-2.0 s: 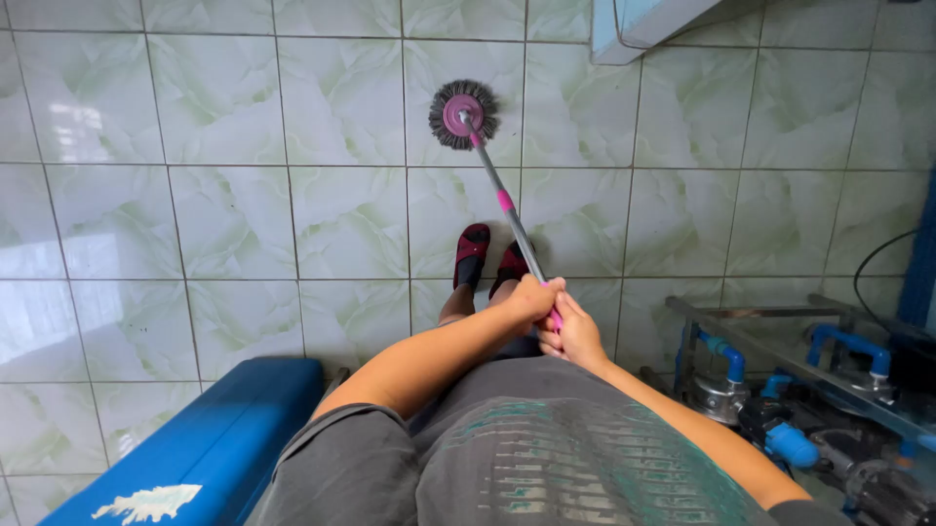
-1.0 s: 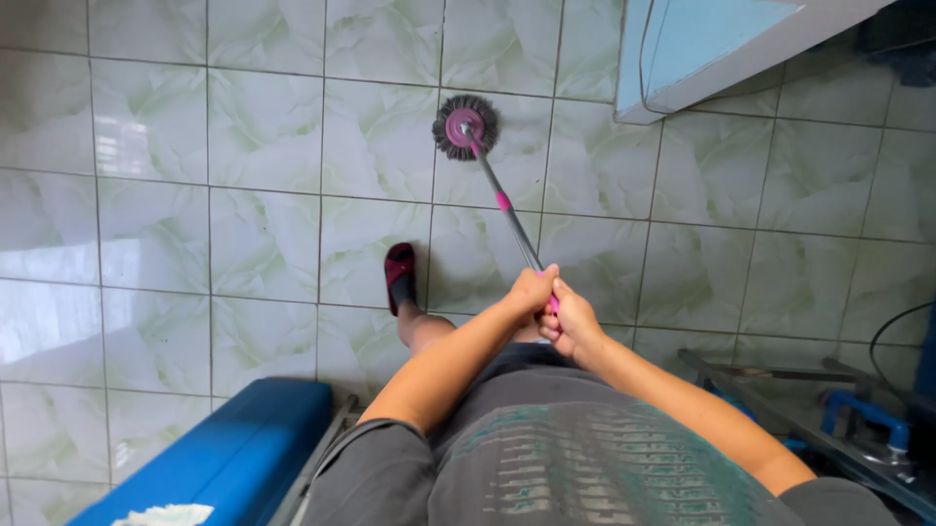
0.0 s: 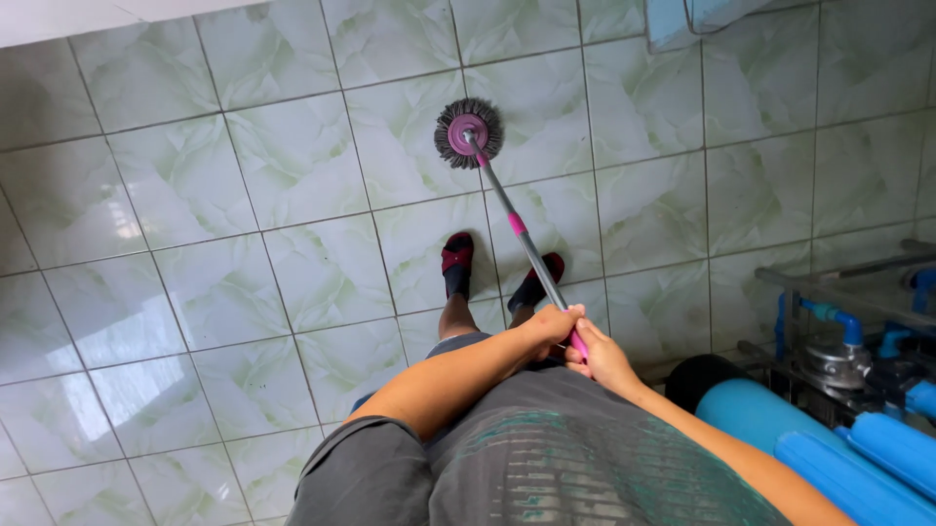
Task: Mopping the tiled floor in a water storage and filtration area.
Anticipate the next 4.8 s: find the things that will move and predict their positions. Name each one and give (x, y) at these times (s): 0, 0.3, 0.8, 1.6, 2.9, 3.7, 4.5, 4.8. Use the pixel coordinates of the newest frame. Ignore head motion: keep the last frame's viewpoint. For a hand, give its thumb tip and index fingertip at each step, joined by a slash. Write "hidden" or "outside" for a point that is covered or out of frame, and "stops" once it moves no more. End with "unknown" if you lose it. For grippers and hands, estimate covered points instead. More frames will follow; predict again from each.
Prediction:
pink and gray spin mop: (516, 224) (498, 166) (487, 240) (411, 175) (304, 201) (298, 227) (266, 218) (241, 176)
left hand: (583, 305)/(581, 325) (557, 237)/(552, 262) (561, 319)/(564, 336) (468, 230)/(475, 253) (345, 272)/(350, 292) (349, 294)/(349, 320) (333, 284)/(339, 307) (289, 242)/(298, 257)
right hand: (581, 319)/(563, 318) (554, 250)/(547, 260) (561, 335)/(543, 330) (458, 248)/(451, 248) (321, 295)/(323, 279) (315, 318)/(310, 307) (301, 302)/(295, 313) (264, 261)/(262, 253)

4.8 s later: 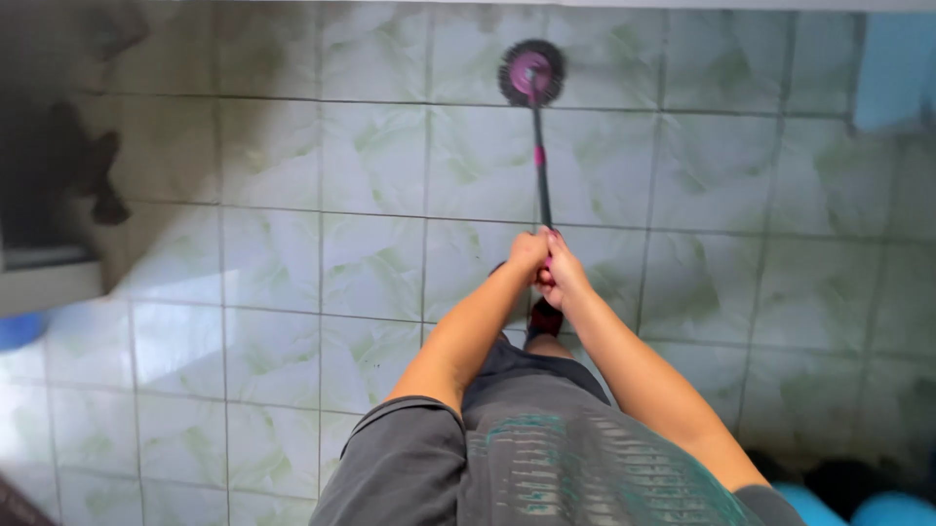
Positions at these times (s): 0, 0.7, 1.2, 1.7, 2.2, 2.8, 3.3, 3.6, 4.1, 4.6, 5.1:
pink and gray spin mop: (540, 155) (528, 227) (469, 147) (429, 167) (400, 267) (392, 222) (374, 153) (367, 200) (354, 311) (344, 237) (322, 115)
left hand: (544, 226)/(544, 243) (567, 284)/(572, 308) (493, 218)/(490, 233) (429, 239)/(424, 259) (416, 322)/(412, 342) (414, 288)/(410, 307) (391, 221)/(381, 238) (393, 266)/(386, 282) (389, 388)/(383, 408) (375, 311)/(371, 329) (345, 192)/(338, 214)
right hand: (547, 235)/(541, 229) (567, 295)/(568, 325) (482, 213)/(472, 216) (416, 248)/(426, 237) (389, 345)/(386, 346) (378, 307)/(395, 284) (351, 236)/(378, 216) (342, 287)/(346, 272) (346, 419)/(370, 383) (327, 338)/(354, 305) (304, 210)/(331, 185)

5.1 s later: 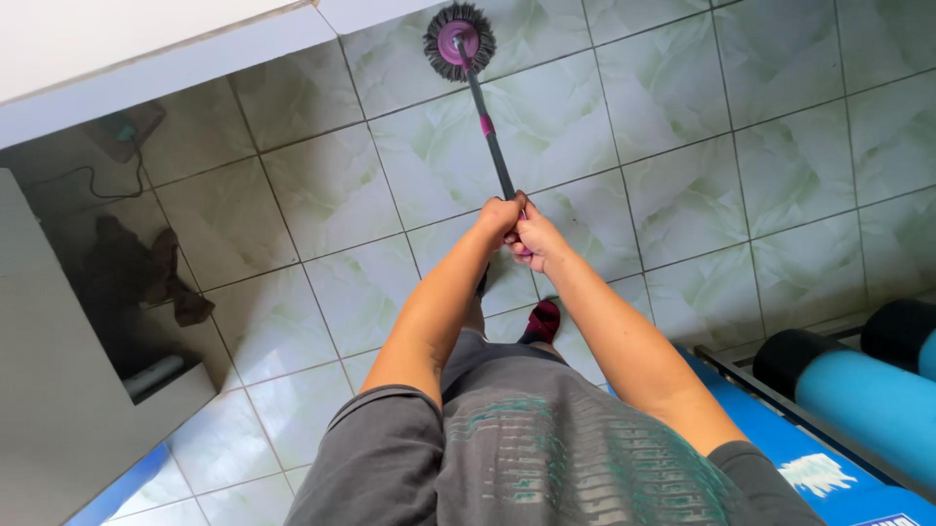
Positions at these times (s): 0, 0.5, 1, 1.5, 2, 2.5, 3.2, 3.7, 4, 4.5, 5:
pink and gray spin mop: (486, 126) (480, 193) (513, 330) (481, 305) (413, 209) (409, 292) (428, 370) (372, 293) (323, 232) (310, 268) (337, 397)
left hand: (524, 195)/(520, 220) (521, 264)/(519, 282) (563, 375)/(563, 397) (528, 356)/(529, 375) (469, 269)/(470, 292) (457, 354)/(458, 372) (472, 400)/(480, 417) (429, 335)/(432, 355) (382, 289)/(384, 313) (352, 327)/(355, 350) (384, 430)/(389, 445)
right hand: (510, 226)/(515, 193) (504, 296)/(514, 260) (557, 427)/(557, 383) (517, 411)/(522, 364) (442, 311)/(453, 270) (433, 402)/(446, 357) (465, 452)/(469, 409) (406, 386)/(416, 344) (350, 324)/(362, 290) (332, 366)/(344, 330) (361, 490)/(369, 449)

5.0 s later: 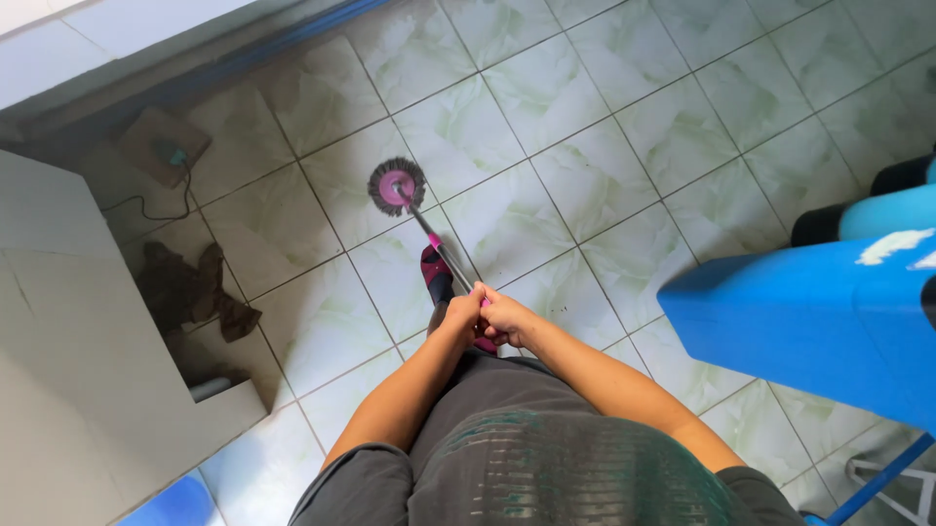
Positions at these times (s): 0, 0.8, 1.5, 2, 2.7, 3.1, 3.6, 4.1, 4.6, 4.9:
pink and gray spin mop: (434, 240) (383, 262) (270, 167) (268, 244) (285, 399) (192, 459) outside (80, 510) (266, 350) (440, 246)
yellow cloth: outside outside outside outside outside outside outside outside (306, 366) (448, 268)
left hand: (480, 283)/(486, 304) (443, 286)/(453, 306) (323, 215)/(330, 237) (327, 289)/(339, 309) (357, 405)/(376, 420) (240, 457)/(259, 464) outside outside (297, 392)/(300, 375) (433, 290)/(437, 277)
right hand: (479, 313)/(475, 281) (434, 318)/(427, 290) (301, 239)/(307, 210) (304, 320)/(310, 286) (351, 451)/(339, 415) (233, 499)/(221, 463) outside (122, 510)/(130, 518) (312, 401)/(312, 408) (443, 304)/(441, 310)

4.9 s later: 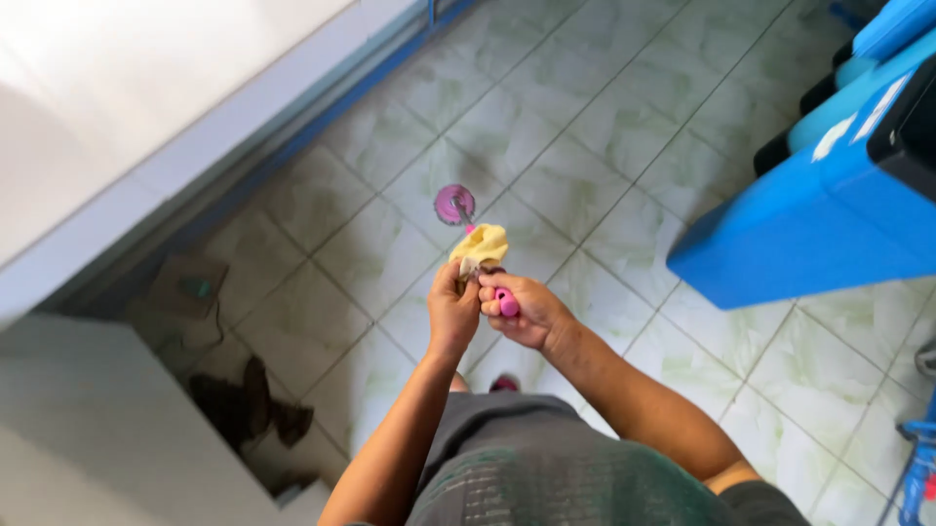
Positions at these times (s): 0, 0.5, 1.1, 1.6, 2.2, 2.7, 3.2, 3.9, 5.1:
pink and gray spin mop: (469, 229) (555, 81) outside outside outside outside outside outside outside
yellow cloth: (481, 247) (544, 62) outside outside outside outside outside outside outside
left hand: (474, 270)/(474, 259) (538, 79)/(536, 74) outside outside outside outside outside outside outside
right hand: (487, 275)/(487, 280) (551, 66)/(547, 73) outside outside outside outside outside outside outside

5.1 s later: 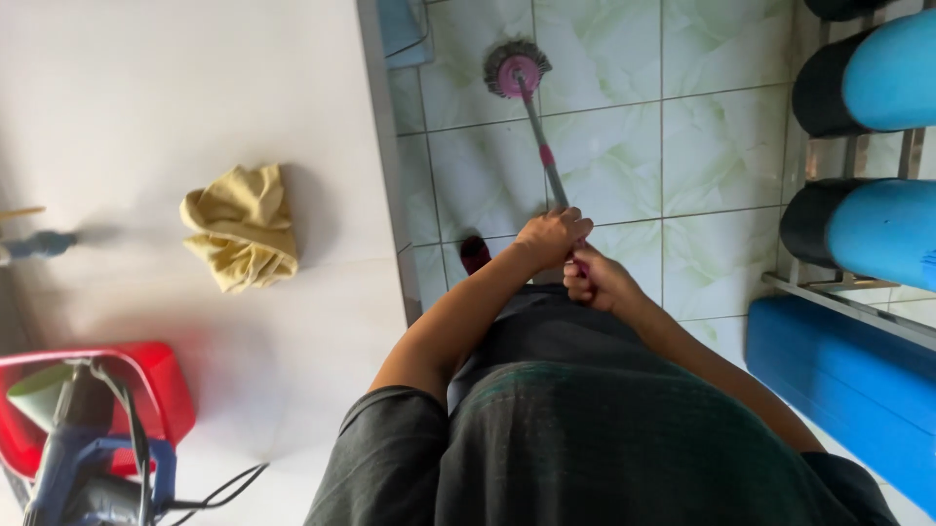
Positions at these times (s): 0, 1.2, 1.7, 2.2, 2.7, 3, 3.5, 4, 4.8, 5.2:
pink and gray spin mop: (546, 155) outside (639, 136) (624, 66) outside outside (719, 169) (733, 78) outside (804, 97)
left hand: (576, 248)/(585, 228) (570, 30)/(578, 2) (659, 257)/(670, 242) (626, 188)/(650, 170) (631, 0)/outside (670, 84)/(681, 67) (727, 288)/(738, 276) (737, 194)/(752, 180) (780, 72)/(794, 55) (775, 214)/(790, 202)
right hand: (576, 245)/(575, 259) (572, 15)/(573, 3) (675, 249)/(671, 253) (643, 173)/(639, 164) outside (682, 67)/(684, 51) (763, 278)/(750, 271) (752, 192)/(759, 189) (820, 32)/(825, 20) (812, 205)/(814, 196)

